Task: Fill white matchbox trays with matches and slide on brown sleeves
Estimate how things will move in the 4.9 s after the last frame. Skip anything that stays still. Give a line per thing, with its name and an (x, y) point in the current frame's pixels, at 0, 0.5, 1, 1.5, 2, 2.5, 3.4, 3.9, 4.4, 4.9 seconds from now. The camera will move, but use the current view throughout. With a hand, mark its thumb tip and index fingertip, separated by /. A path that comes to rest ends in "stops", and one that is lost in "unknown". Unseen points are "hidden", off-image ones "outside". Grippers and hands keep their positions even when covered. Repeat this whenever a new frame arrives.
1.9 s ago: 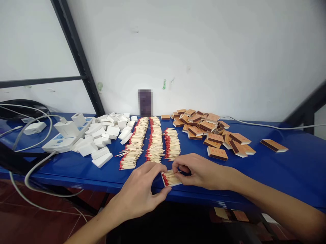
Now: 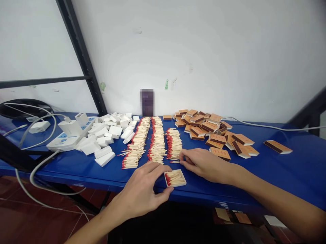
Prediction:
few red-tipped matches: (175, 161) (172, 173) hidden hidden hidden hidden hidden hidden hidden hidden
few red-tipped matches: hidden hidden (173, 159) (173, 163) (174, 162) (174, 163) (172, 172) stops
left hand: (169, 187)/(172, 174) (169, 186)/(171, 173) (170, 186)/(173, 180) (169, 187)/(173, 179) (169, 186)/(172, 170) (168, 187)/(166, 177) (169, 186)/(172, 174) (170, 187)/(174, 180) (171, 187)/(174, 181) (171, 187)/(176, 184)
right hand: (182, 161)/(186, 166) (178, 171)/(182, 173) (178, 161)/(175, 161) (180, 163)/(180, 166) (179, 163)/(179, 165) (179, 165)/(180, 167) (174, 175)/(178, 176) (176, 175)/(181, 176) (177, 173)/(179, 173) (181, 175)/(182, 176)

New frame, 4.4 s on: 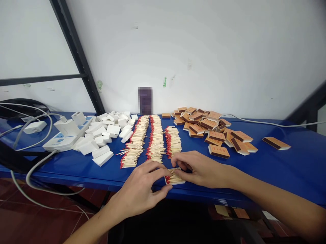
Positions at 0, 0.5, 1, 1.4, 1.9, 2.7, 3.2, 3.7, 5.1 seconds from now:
right hand: (176, 171)/(178, 171) (181, 173)/(181, 174) (177, 169)/(174, 171) (178, 171)/(180, 175) (183, 159)/(183, 159) (182, 162)/(180, 163) (181, 162)/(179, 164) (182, 163)/(176, 161) (180, 163)/(177, 163)

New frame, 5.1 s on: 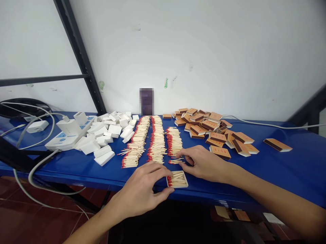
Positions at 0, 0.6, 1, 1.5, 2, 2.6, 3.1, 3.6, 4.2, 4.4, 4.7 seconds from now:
white matchbox tray: (177, 180) (176, 180) (174, 176) (174, 175) (175, 176) (175, 176) (174, 177) (173, 176) (173, 175) stops
few red-tipped matches: (175, 161) (175, 163) (178, 161) (174, 173) (175, 174) (175, 174) hidden hidden hidden hidden hidden
left hand: (172, 188)/(173, 180) (171, 188)/(173, 177) (168, 184)/(171, 164) (170, 183)/(172, 172) (172, 183)/(174, 177) (171, 183)/(174, 175) (158, 148)/(156, 148) (143, 112)/(141, 110) (142, 111)/(141, 109) (142, 109)/(141, 107) (141, 120)/(140, 119)
right hand: (181, 163)/(178, 164) (177, 164)/(184, 167) (180, 164)/(186, 165) (179, 178)/(180, 177) (178, 177)/(182, 178) (177, 175)/(180, 178) (176, 174)/(181, 178) (178, 181)/(188, 180) (179, 180)/(186, 178) (180, 177)/(186, 178) (179, 175)/(183, 176)

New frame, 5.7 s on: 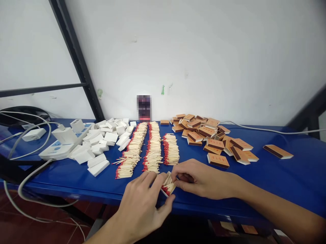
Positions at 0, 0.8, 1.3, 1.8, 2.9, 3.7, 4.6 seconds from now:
white matchbox tray: (168, 185) (166, 191) (167, 188) (167, 188) (165, 197) hidden hidden
brown matchbox sleeve: (218, 160) (218, 160) (205, 176) (186, 188) (169, 198) (267, 147) (272, 143)
left hand: (169, 193)/(170, 180) (160, 200)/(158, 186) (161, 196)/(164, 182) (161, 198)/(164, 184) (168, 217)/(166, 185) (165, 238)/(167, 202) (164, 205)/(170, 208)
right hand: (177, 184)/(179, 187) (181, 173)/(184, 176) (212, 180)/(199, 172) (192, 198)/(184, 188) (177, 210)/(168, 200) (265, 150)/(263, 146) (264, 144)/(270, 140)

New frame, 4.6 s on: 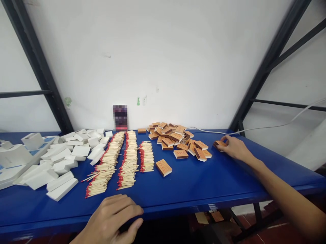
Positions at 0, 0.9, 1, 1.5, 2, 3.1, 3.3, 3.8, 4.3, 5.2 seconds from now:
brown matchbox sleeve: (164, 167) (164, 167) (164, 169) (170, 179) (179, 156) stops
white matchbox tray: (63, 189) (63, 189) (63, 189) (63, 189) (70, 186) (150, 199) (153, 193) (151, 191) (153, 197) (151, 196)
few red-tipped matches: hidden hidden hidden hidden hidden (149, 175) (150, 174) (151, 196) (152, 197) hidden
few red-tipped matches: hidden hidden hidden hidden hidden hidden hidden hidden (152, 177) (151, 202)
left hand: (137, 215)/(144, 217) (137, 214)/(144, 216) (138, 215)/(144, 215) (46, 205)/(74, 185) (65, 193)/(63, 187) (143, 194)/(143, 202) (143, 185)/(140, 195) (140, 196)/(145, 188) (146, 209)/(146, 193) (147, 208)/(144, 195)
right hand: (217, 145)/(220, 142) (169, 179)/(165, 167) (167, 178)/(166, 171) (178, 183)/(173, 183) (152, 173)/(149, 175) (154, 168)/(155, 171) (156, 174)/(158, 175) (157, 186)/(158, 186) (154, 177)/(155, 180) (152, 180)/(157, 182)

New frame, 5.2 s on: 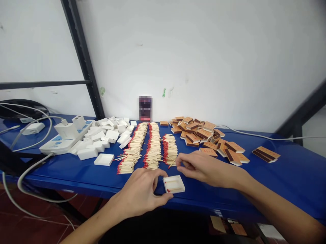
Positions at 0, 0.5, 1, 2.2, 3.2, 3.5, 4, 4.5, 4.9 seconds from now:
left hand: (171, 194)/(167, 182) (169, 196)/(170, 181) (169, 197)/(170, 181) (170, 197)/(170, 181) (172, 197)/(167, 184) (172, 197)/(168, 184) (171, 191)/(166, 180) (172, 201)/(169, 184) (172, 202)/(169, 185)
right hand: (177, 170)/(181, 173) (173, 165)/(175, 168) (177, 165)/(178, 167) (178, 166)/(179, 169) (178, 166)/(177, 166) (176, 164)/(174, 167) (180, 174)/(183, 175) (176, 164)/(175, 164) (175, 162)/(175, 164)

